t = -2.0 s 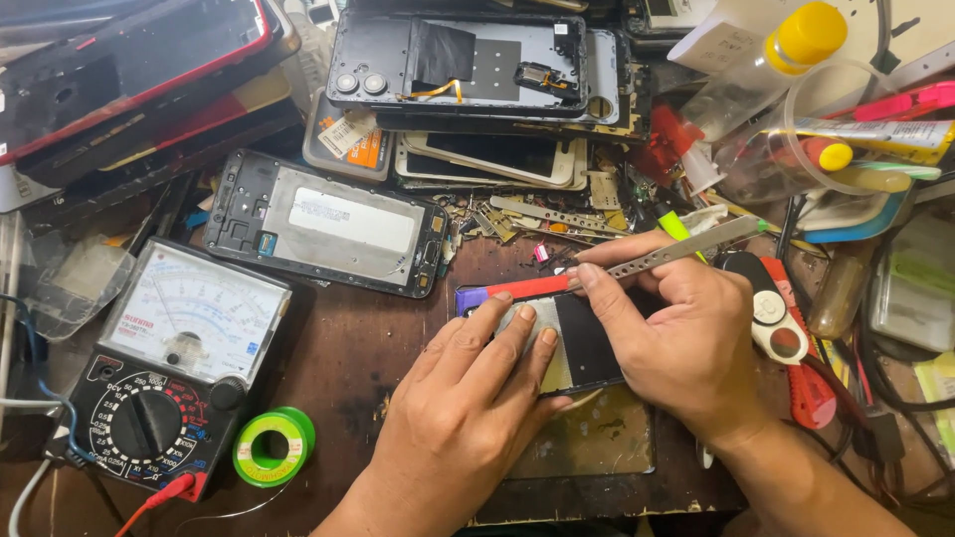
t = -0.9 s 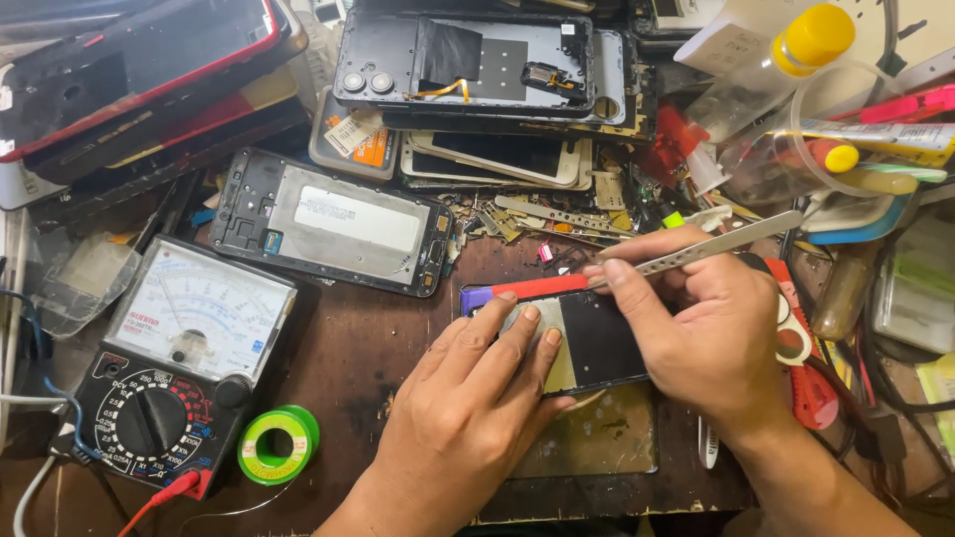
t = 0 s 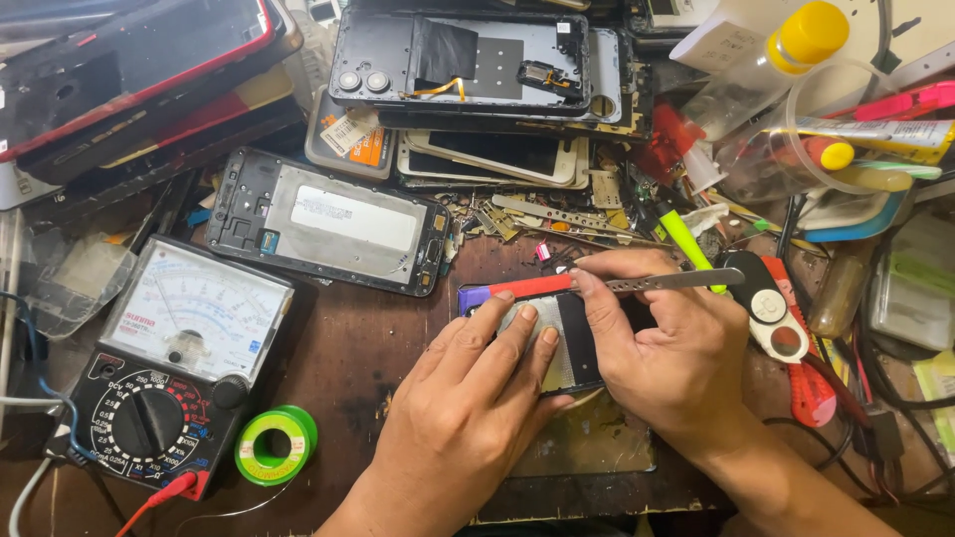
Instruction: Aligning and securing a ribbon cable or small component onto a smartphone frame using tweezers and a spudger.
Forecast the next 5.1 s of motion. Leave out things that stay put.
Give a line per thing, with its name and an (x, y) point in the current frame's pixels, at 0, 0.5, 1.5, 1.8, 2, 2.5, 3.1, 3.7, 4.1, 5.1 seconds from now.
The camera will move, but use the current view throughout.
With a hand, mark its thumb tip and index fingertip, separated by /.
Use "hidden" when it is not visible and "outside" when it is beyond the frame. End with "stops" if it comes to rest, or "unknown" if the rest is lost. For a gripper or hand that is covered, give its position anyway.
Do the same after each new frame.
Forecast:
metal tweezers with perforated handle: (654, 282) (709, 250) (725, 311) (739, 291) (718, 267) (703, 267) (701, 278) (719, 291) (702, 298) (734, 284)
right hand: (589, 272)/(594, 276) (623, 258)/(625, 250) (652, 284)/(643, 272) (660, 277)/(644, 261) (644, 273)/(626, 282) (631, 272)/(613, 280) (627, 276)/(614, 284) (638, 280)/(620, 272) (627, 288)/(617, 271) (666, 267)/(649, 267)

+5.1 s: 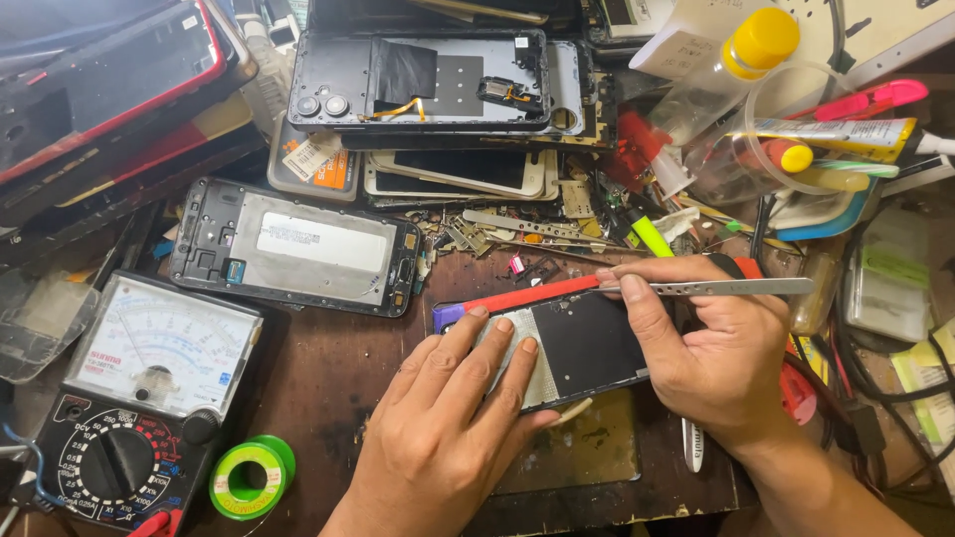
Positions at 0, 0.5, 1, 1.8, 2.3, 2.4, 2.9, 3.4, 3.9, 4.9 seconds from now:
metal tweezers with perforated handle: (701, 288) (700, 292) (719, 300) (687, 296) (685, 297) (683, 301) (693, 303) (684, 306) stops
right hand: (634, 274)/(619, 274) (629, 277)/(617, 273) (655, 270)/(639, 264) (619, 282)/(602, 278) stops

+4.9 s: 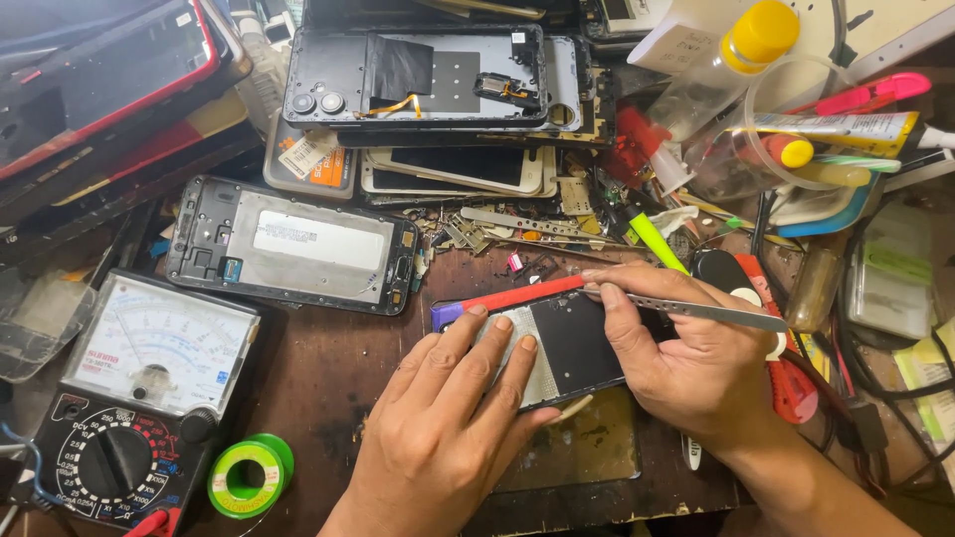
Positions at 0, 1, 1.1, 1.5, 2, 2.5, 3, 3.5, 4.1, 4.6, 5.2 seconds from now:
metal tweezers with perforated handle: (683, 307) (685, 307) (687, 306) (685, 305) (689, 307) (684, 308) (691, 302) (671, 297) (673, 311) (664, 315) (677, 332)
right hand: (616, 286)/(598, 273) (616, 285)/(600, 271) (619, 284)/(605, 274) (616, 286)/(600, 269) (618, 289)/(602, 272) (616, 286)/(599, 273) (618, 284)/(601, 271) (593, 288)/(578, 285) (598, 294)/(581, 277) (591, 298)/(576, 277) (596, 301)/(581, 286)

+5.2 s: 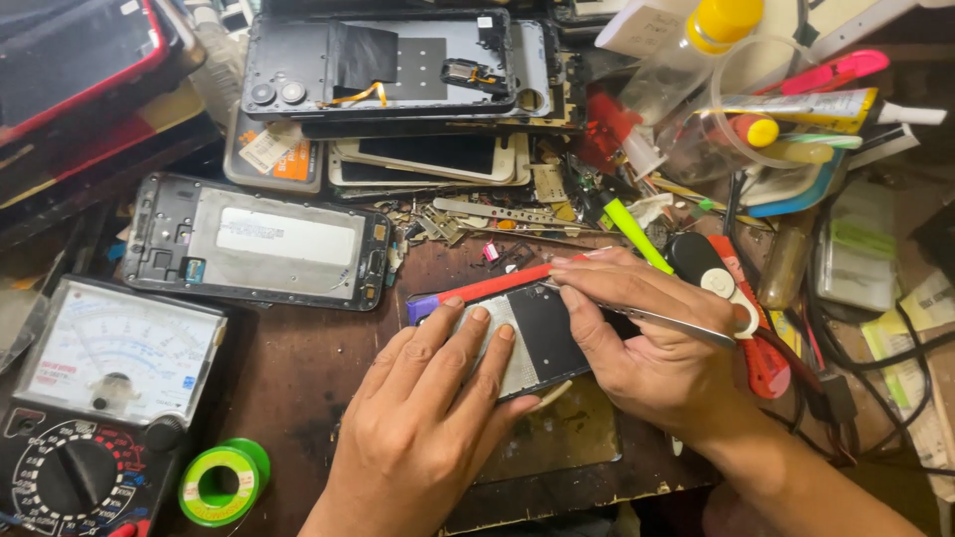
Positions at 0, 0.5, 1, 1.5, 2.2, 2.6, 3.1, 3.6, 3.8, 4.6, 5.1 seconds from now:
metal tweezers with perforated handle: (652, 316) (656, 298) (685, 299) (600, 295) (661, 263) (625, 266) (601, 288) (611, 282) (635, 275) (600, 288) (637, 235)
right hand: (571, 288)/(556, 274) (589, 277)/(580, 263) (602, 282)/(588, 272) (538, 292)/(545, 266) (622, 236)/(615, 232) (562, 250)/(562, 237) (549, 275)/(557, 274) (589, 259)/(576, 259) (610, 252)/(588, 247) (584, 252)/(562, 257) (582, 216)/(568, 181)

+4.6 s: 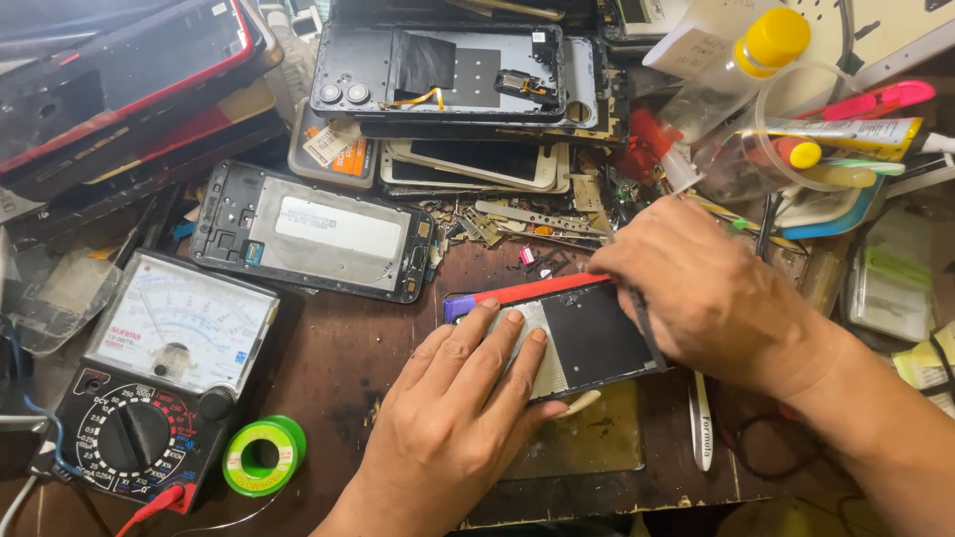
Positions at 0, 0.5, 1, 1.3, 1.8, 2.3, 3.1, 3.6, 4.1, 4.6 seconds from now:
metal tweezers with perforated handle: (634, 295) (676, 245) (627, 345) (628, 337) (607, 358) (592, 364) (586, 372) (586, 377) (598, 378) (594, 367)
left hand: (568, 397)/(537, 337) (571, 407)/(538, 351) (515, 395)/(529, 360) (503, 398)/(522, 360) (527, 421)/(479, 337) (534, 419)/(481, 337) stops
right hand: (621, 260)/(598, 264) (622, 224)/(611, 190) (559, 335)/(539, 308) (563, 319)/(542, 304) (545, 333)/(528, 320) (531, 339)/(514, 325) (529, 341)/(514, 323) (536, 337)/(518, 323) (551, 331)/(534, 321) (535, 340)/(518, 320)

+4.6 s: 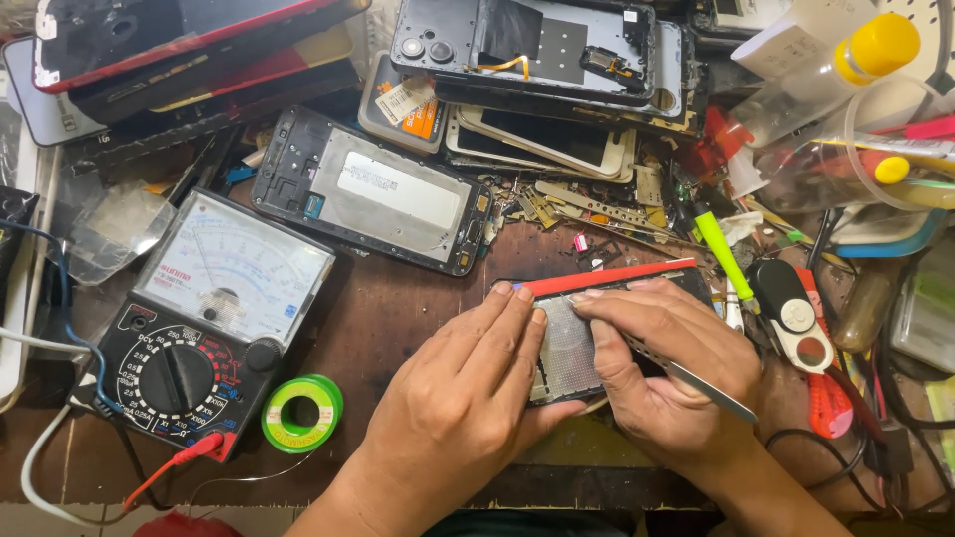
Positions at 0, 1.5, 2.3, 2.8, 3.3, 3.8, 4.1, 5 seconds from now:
metal tweezers with perforated handle: (662, 361) (659, 373) (656, 370) (678, 368) (664, 369) (678, 367) (667, 369) (633, 282)
right hand: (603, 328)/(583, 306) (602, 329)/(583, 308) (598, 322)/(578, 308) (626, 320)/(608, 296) (605, 324)/(587, 300) (626, 316)/(607, 296) (610, 323)/(588, 302) (566, 294)/(555, 292)

